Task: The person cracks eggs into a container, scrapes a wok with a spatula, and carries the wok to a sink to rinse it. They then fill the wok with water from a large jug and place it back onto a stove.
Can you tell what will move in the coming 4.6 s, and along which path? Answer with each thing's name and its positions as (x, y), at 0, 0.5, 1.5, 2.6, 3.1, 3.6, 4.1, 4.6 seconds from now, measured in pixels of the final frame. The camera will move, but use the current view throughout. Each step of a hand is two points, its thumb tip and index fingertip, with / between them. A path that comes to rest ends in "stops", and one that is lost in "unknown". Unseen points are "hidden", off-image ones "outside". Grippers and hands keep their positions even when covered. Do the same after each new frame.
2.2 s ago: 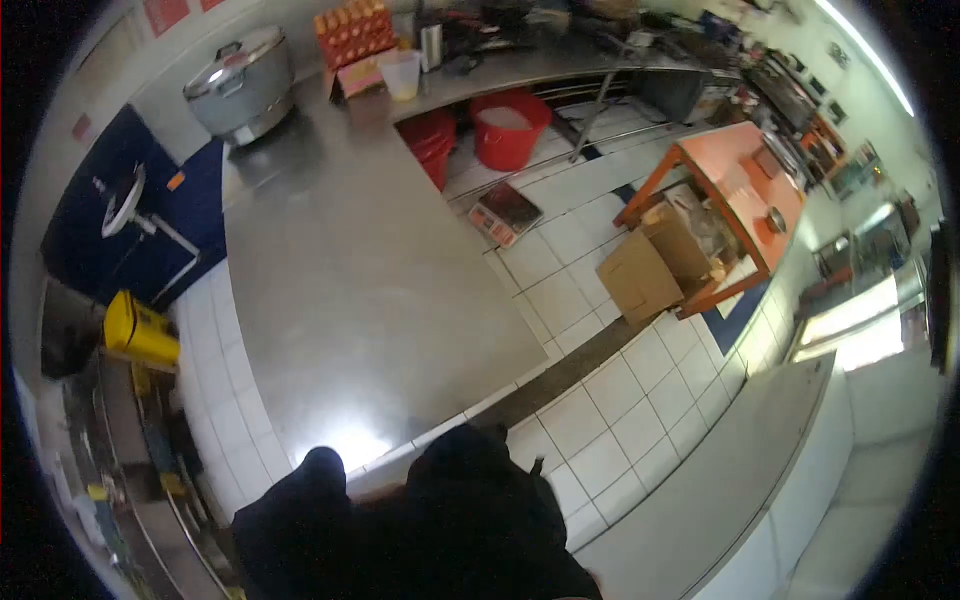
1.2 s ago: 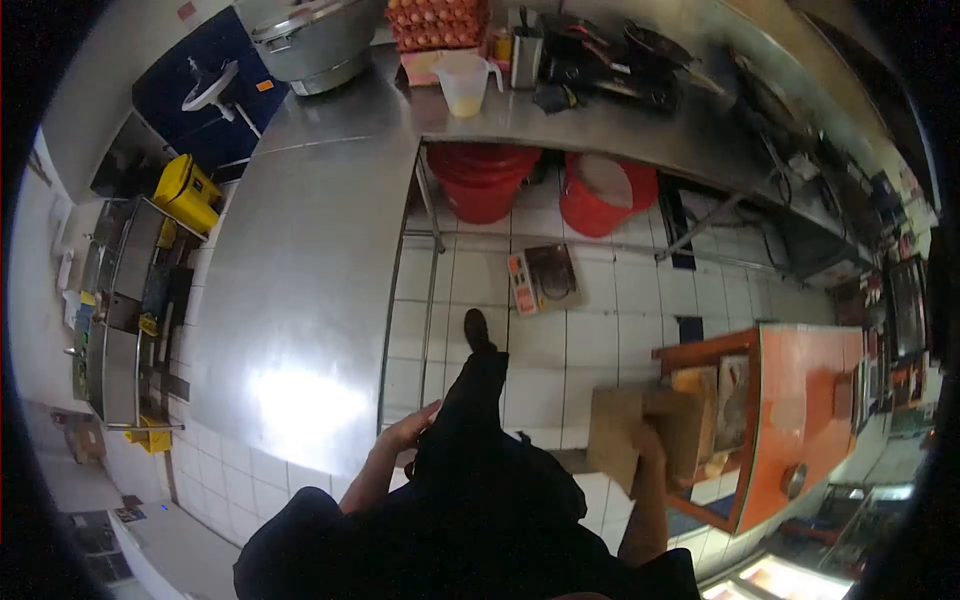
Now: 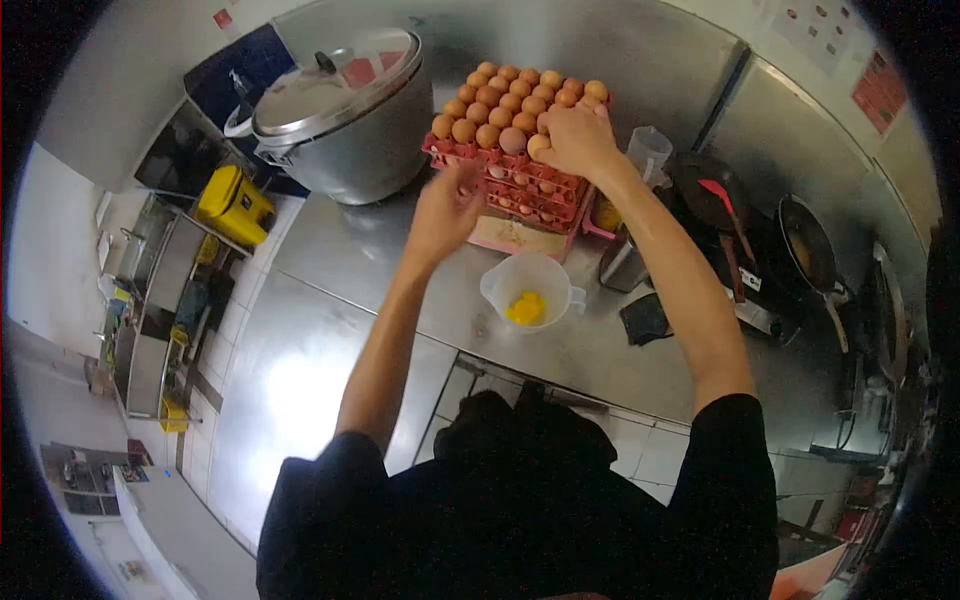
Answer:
light brown egg: (538, 145) (551, 124) (568, 295) (535, 286) (551, 146) (539, 150) stops
dark brown egg: (513, 141) (513, 139) (510, 291) (503, 284) (493, 277) (534, 261) (568, 290) (558, 289)
left hand: (484, 191)/(480, 167) (510, 138)/(507, 120) (522, 282)/(525, 286) (529, 282)/(519, 270) (484, 257)/(501, 250) (502, 249)/(513, 235) (538, 319)/(538, 302) (539, 299)/(541, 271)
right hand: (546, 145)/(552, 135) (539, 129)/(558, 107) (568, 303)/(566, 274) (528, 290)/(534, 264) (552, 148)/(555, 120) (523, 272)/(527, 251) (563, 299)/(563, 268) (551, 293)/(558, 266)

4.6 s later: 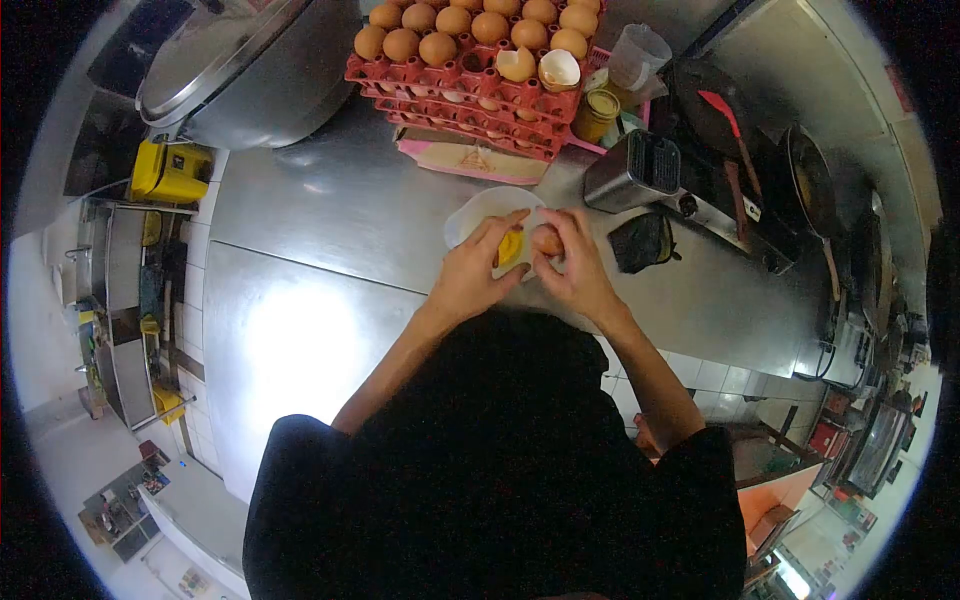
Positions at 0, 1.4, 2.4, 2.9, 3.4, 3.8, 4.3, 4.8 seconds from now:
dark brown egg: (546, 240) (508, 236) (505, 241) (505, 232) (511, 71) (475, 76) (443, 82) hidden
brown egg: (370, 42) (370, 42) (370, 42) (370, 42) (370, 42) (367, 40) (367, 41) (326, 63)
left hand: (526, 263)/(525, 226) (504, 253)/(507, 225) (500, 255)/(503, 219) (495, 251)/(492, 222) (456, 119)/(441, 72) (375, 48)/(360, 25) (373, 46)/(356, 28) (318, 65)/(321, 52)
right hand: (539, 250)/(546, 217) (513, 245)/(512, 235) (519, 247)/(513, 226) (518, 256)/(519, 227) (505, 106)/(509, 53) (429, 56)/(418, 32) (431, 59)/(423, 31) (397, 56)/(392, 38)

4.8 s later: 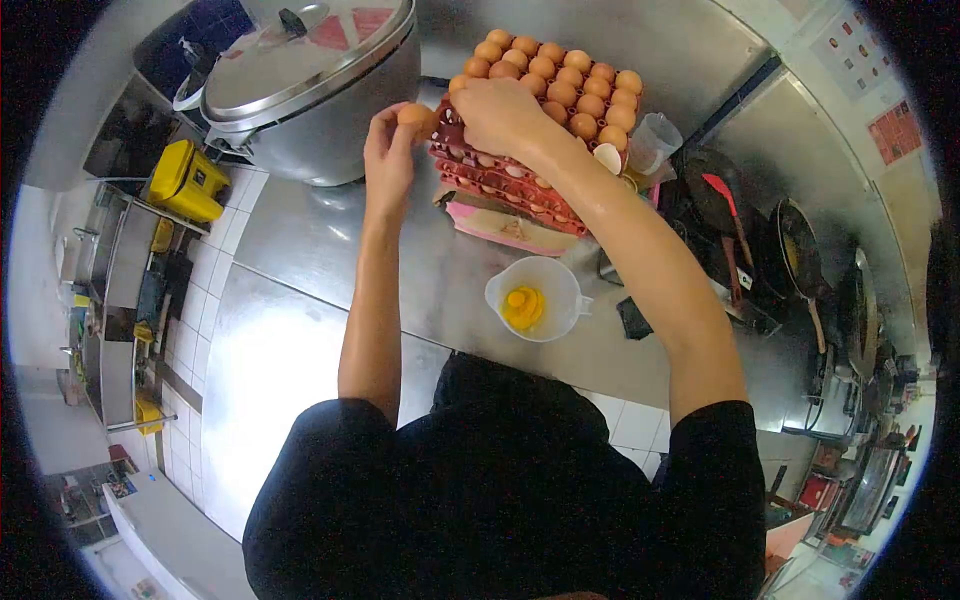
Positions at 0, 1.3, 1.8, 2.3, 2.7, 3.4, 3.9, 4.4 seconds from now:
brown egg: (414, 118) (547, 317) (523, 300) (520, 298) (527, 300) (528, 297) (529, 295) (509, 288)
brown egg: (465, 111) (590, 305) (549, 292) (542, 293) (546, 289) (544, 283) (558, 290) (492, 106)
left hand: (412, 119)/(412, 107) (561, 323)/(559, 303) (542, 307)/(552, 278) (537, 304)/(540, 279) (538, 300)/(546, 276) (527, 296)/(533, 277) (551, 294)/(548, 275) (516, 291)/(518, 276)
right hand: (475, 127)/(472, 110) (578, 316)/(589, 289) (554, 302)/(549, 286) (546, 303)/(543, 285) (549, 299)/(544, 280) (564, 305)/(555, 277) (552, 310)/(560, 273) (491, 124)/(495, 83)

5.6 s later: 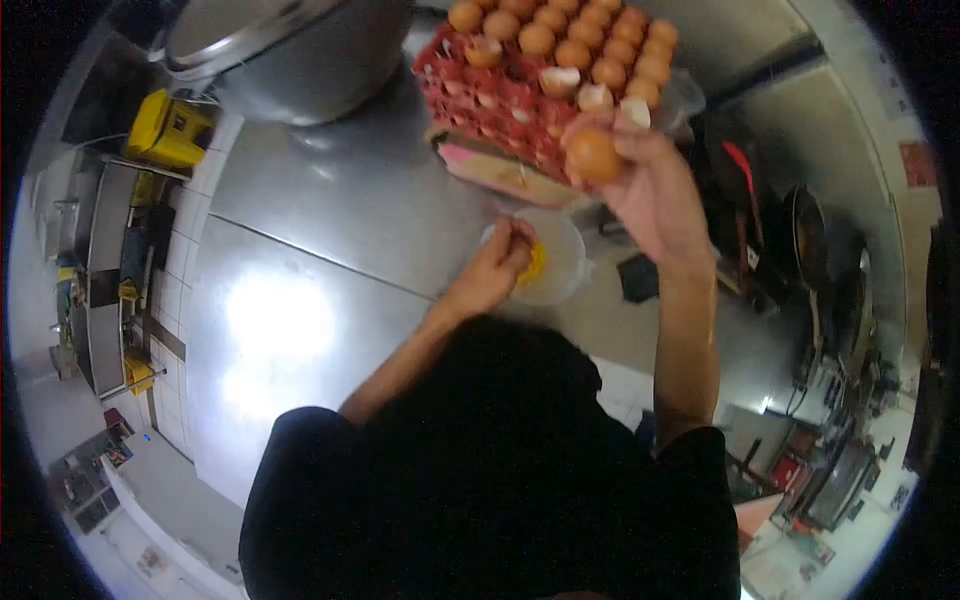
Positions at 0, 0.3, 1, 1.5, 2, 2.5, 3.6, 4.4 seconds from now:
brown egg: (519, 240) (540, 252) (541, 269) (518, 264) hidden hidden (505, 244) (584, 270)
brown egg: (594, 154) (607, 257) (578, 264) (547, 252) (552, 250) (546, 243) (520, 66) (520, 66)
left hand: (522, 256)/(527, 243) (541, 262)/(547, 247) (564, 273)/(582, 235) (539, 265)/(549, 237) (546, 268)/(553, 236) (530, 259)/(541, 235) (501, 234)/(507, 215) (558, 277)/(564, 249)
right hand: (622, 133)/(580, 120) (602, 262)/(606, 240) (571, 259)/(571, 240) (546, 264)/(543, 247) (552, 265)/(549, 239) (564, 269)/(561, 237) (535, 93)/(558, 40) (579, 286)/(587, 253)

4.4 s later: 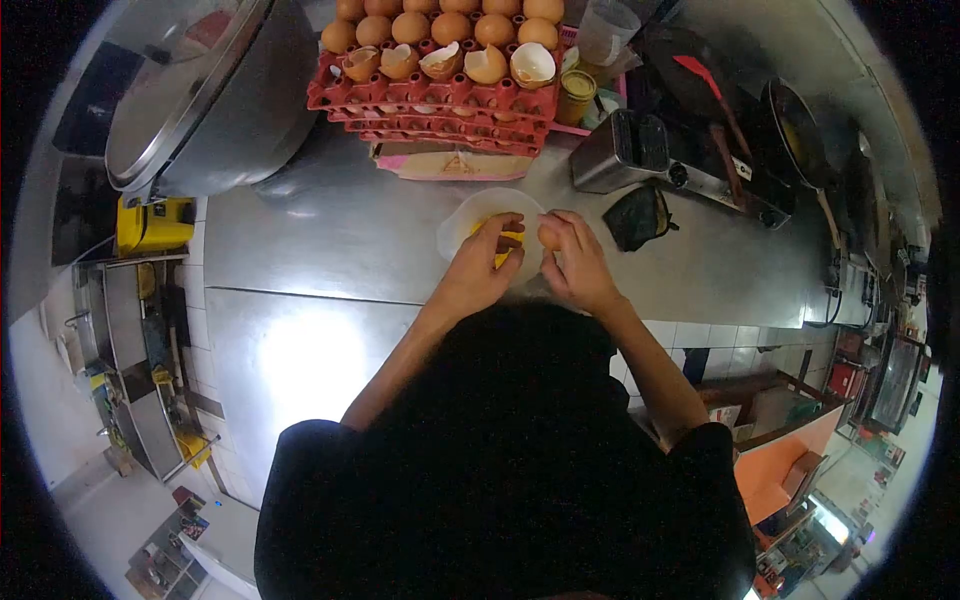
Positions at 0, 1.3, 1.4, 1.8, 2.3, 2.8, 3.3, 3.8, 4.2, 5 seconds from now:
brown egg: (550, 235) (499, 226) (504, 225) (491, 223) (487, 207) (323, 60) (328, 67) stops
brown egg: (537, 34) (537, 34) (537, 34) (537, 34) (537, 34) (537, 34) (536, 31) (585, 34) (561, 225) (495, 240)
brown egg: (338, 36) (338, 36) (338, 36) (338, 36) (338, 36) (338, 36) (338, 34) (269, 24) (485, 252) (476, 254)
left hand: (519, 253)/(518, 222) (503, 237)/(501, 213) (499, 241)/(500, 215) (485, 240)/(474, 211) (488, 229)/(479, 191) (326, 61)/(304, 53) (338, 27)/(318, 22) (274, 26)/(275, 14) (479, 250)/(496, 240) (509, 257)/(514, 224)
right hand: (549, 254)/(544, 218) (505, 234)/(500, 221) (510, 234)/(499, 215) (516, 244)/(519, 219) (488, 249)/(507, 186) (534, 56)/(545, 28) (525, 29)/(554, 15) (616, 20)/(594, 2) (561, 232)/(555, 210) (503, 236)/(504, 228)

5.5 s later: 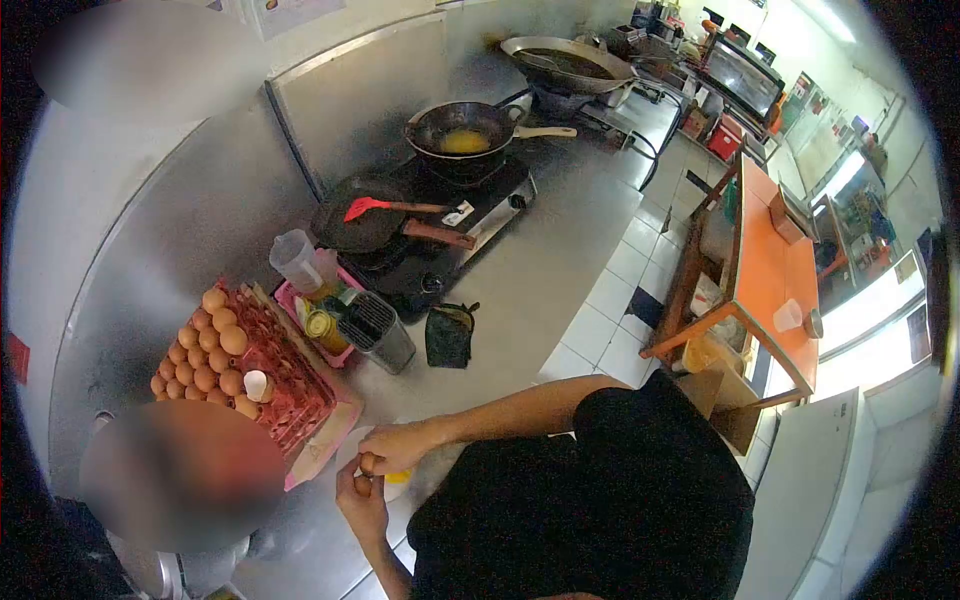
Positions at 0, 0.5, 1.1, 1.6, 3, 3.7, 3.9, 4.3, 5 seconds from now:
brown egg: (369, 462) (373, 457) (372, 457) (373, 454) (248, 355) stops
brown egg: (363, 484) (367, 480) (364, 480) (365, 480) (341, 488) (387, 421) (390, 426) (370, 448) (367, 463)
left hand: (377, 472)/(359, 460) (373, 470)/(357, 460) (372, 474)/(351, 458) (369, 471)/(352, 459) (334, 493)/(317, 479) (402, 466)/(373, 447) (402, 467)/(371, 444) (379, 465)/(347, 444) (374, 477)/(355, 461)
right hand: (372, 468)/(376, 461) (377, 468)/(371, 460) (374, 466)/(362, 456) (373, 463)/(357, 451) (239, 376)/(225, 335) (390, 436)/(365, 417) (397, 442)/(369, 425) (373, 459)/(351, 437) (374, 470)/(359, 460)

